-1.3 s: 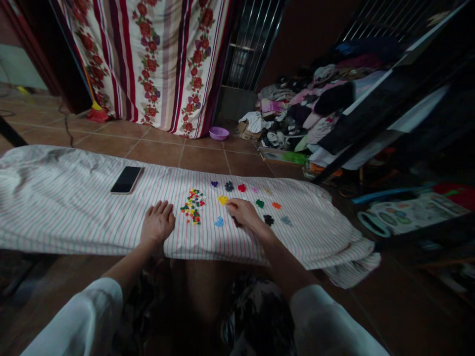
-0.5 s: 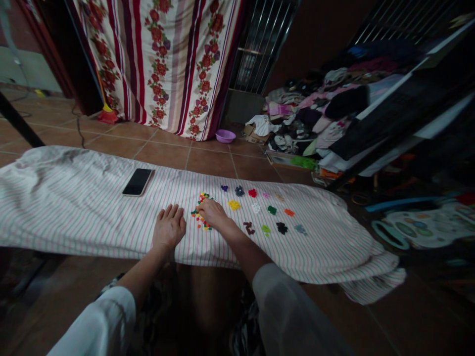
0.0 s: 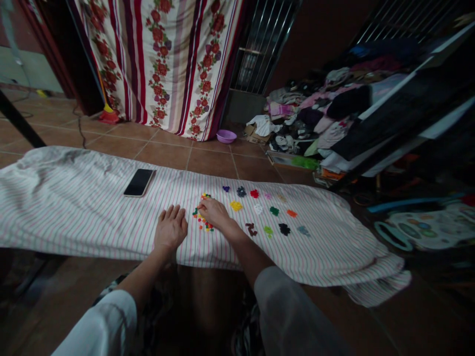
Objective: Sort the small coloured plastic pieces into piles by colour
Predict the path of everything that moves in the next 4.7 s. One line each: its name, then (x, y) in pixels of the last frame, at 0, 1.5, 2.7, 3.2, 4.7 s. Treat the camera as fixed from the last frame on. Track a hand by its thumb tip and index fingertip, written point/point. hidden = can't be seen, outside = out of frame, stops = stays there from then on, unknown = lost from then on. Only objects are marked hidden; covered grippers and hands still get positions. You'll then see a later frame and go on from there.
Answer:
small brown plastic piece: (198, 208) (253, 227) hidden hidden hidden
right hand: (203, 210)/(200, 211) (259, 230)/(251, 229) (234, 212)/(228, 211) (215, 195)/(211, 195) (212, 196)/(208, 196)

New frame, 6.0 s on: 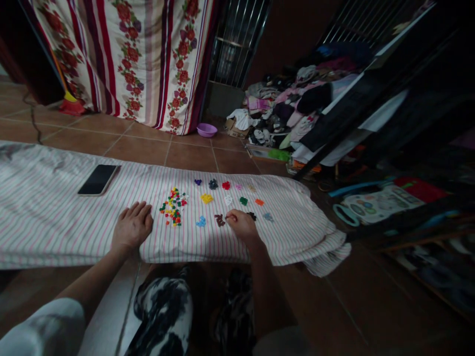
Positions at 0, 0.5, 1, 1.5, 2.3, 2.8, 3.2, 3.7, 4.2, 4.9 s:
small green plastic piece: hidden hidden hidden hidden (181, 218) (244, 200) (248, 203) hidden hidden hidden
right hand: (232, 219)/(227, 220) (228, 220)/(222, 220) (229, 217)/(223, 217) (192, 219)/(188, 220) (186, 221)/(180, 221) (247, 201)/(242, 196) (251, 204)/(246, 198) (253, 206)/(249, 196) (254, 205)/(250, 196) (209, 204)/(204, 202)

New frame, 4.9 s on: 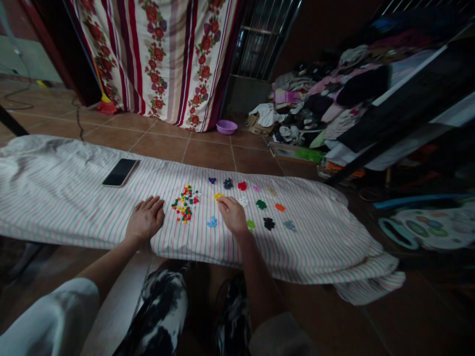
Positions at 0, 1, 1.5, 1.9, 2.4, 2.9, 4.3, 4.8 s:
small green plastic piece: hidden (191, 209) (245, 199) (262, 199) (259, 202) (260, 199) hidden hidden
right hand: (221, 204)/(215, 201) (196, 213)/(189, 211) (246, 201)/(240, 199) (268, 202)/(259, 199) (266, 204)/(257, 201) (265, 201)/(256, 198) (183, 216)/(183, 218) (182, 215)/(181, 215)

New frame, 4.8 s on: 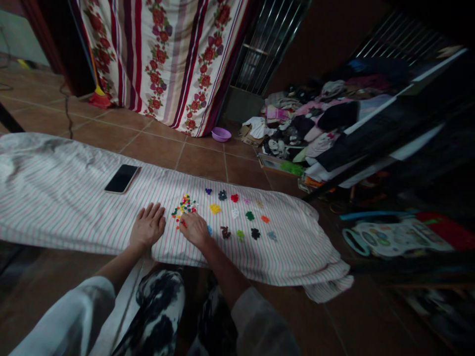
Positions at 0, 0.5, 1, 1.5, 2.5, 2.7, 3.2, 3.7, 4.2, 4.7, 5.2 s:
small green plastic piece: (180, 222) (193, 216) (238, 214) (257, 216) (254, 216) (252, 215) (252, 213) hidden hidden hidden hidden
right hand: (181, 224)/(181, 224) (196, 223)/(193, 221) (242, 219)/(236, 214) (261, 220)/(254, 215) (258, 220)/(251, 214) (254, 220)/(251, 213) (256, 216)/(250, 211) (212, 214)/(207, 212) (191, 218)/(185, 216) stops

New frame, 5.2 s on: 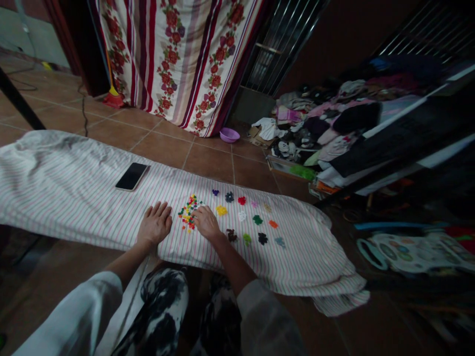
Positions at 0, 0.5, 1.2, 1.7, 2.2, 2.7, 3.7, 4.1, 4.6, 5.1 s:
small green plastic piece: (192, 215) (208, 213) (264, 218) (260, 217) (261, 218) (260, 217) hidden hidden hidden hidden
right hand: (194, 218)/(190, 217) (212, 217)/(206, 214) (270, 223)/(262, 219) (264, 223)/(256, 218) (264, 223)/(257, 216) (264, 224)/(256, 217) (194, 230)/(190, 227) (193, 229)/(190, 229) (194, 232)/(191, 228) (195, 233)/(188, 229)

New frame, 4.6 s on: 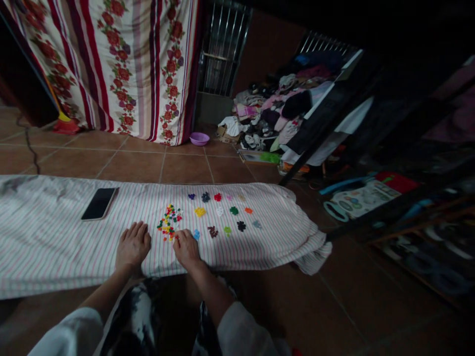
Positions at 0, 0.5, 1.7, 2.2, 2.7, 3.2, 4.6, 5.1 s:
small red plastic piece: hidden (173, 236) (220, 197) hidden hidden hidden hidden hidden
small orange plastic piece: hidden hidden hidden hidden hidden (171, 236) (251, 210) (251, 210)
right hand: (177, 240)/(173, 237) (177, 241)/(170, 238) (222, 199)/(218, 197) (213, 203)/(208, 200) (178, 235)/(171, 232) (174, 238)/(170, 237) (254, 212)/(250, 211) (254, 212)/(249, 211)

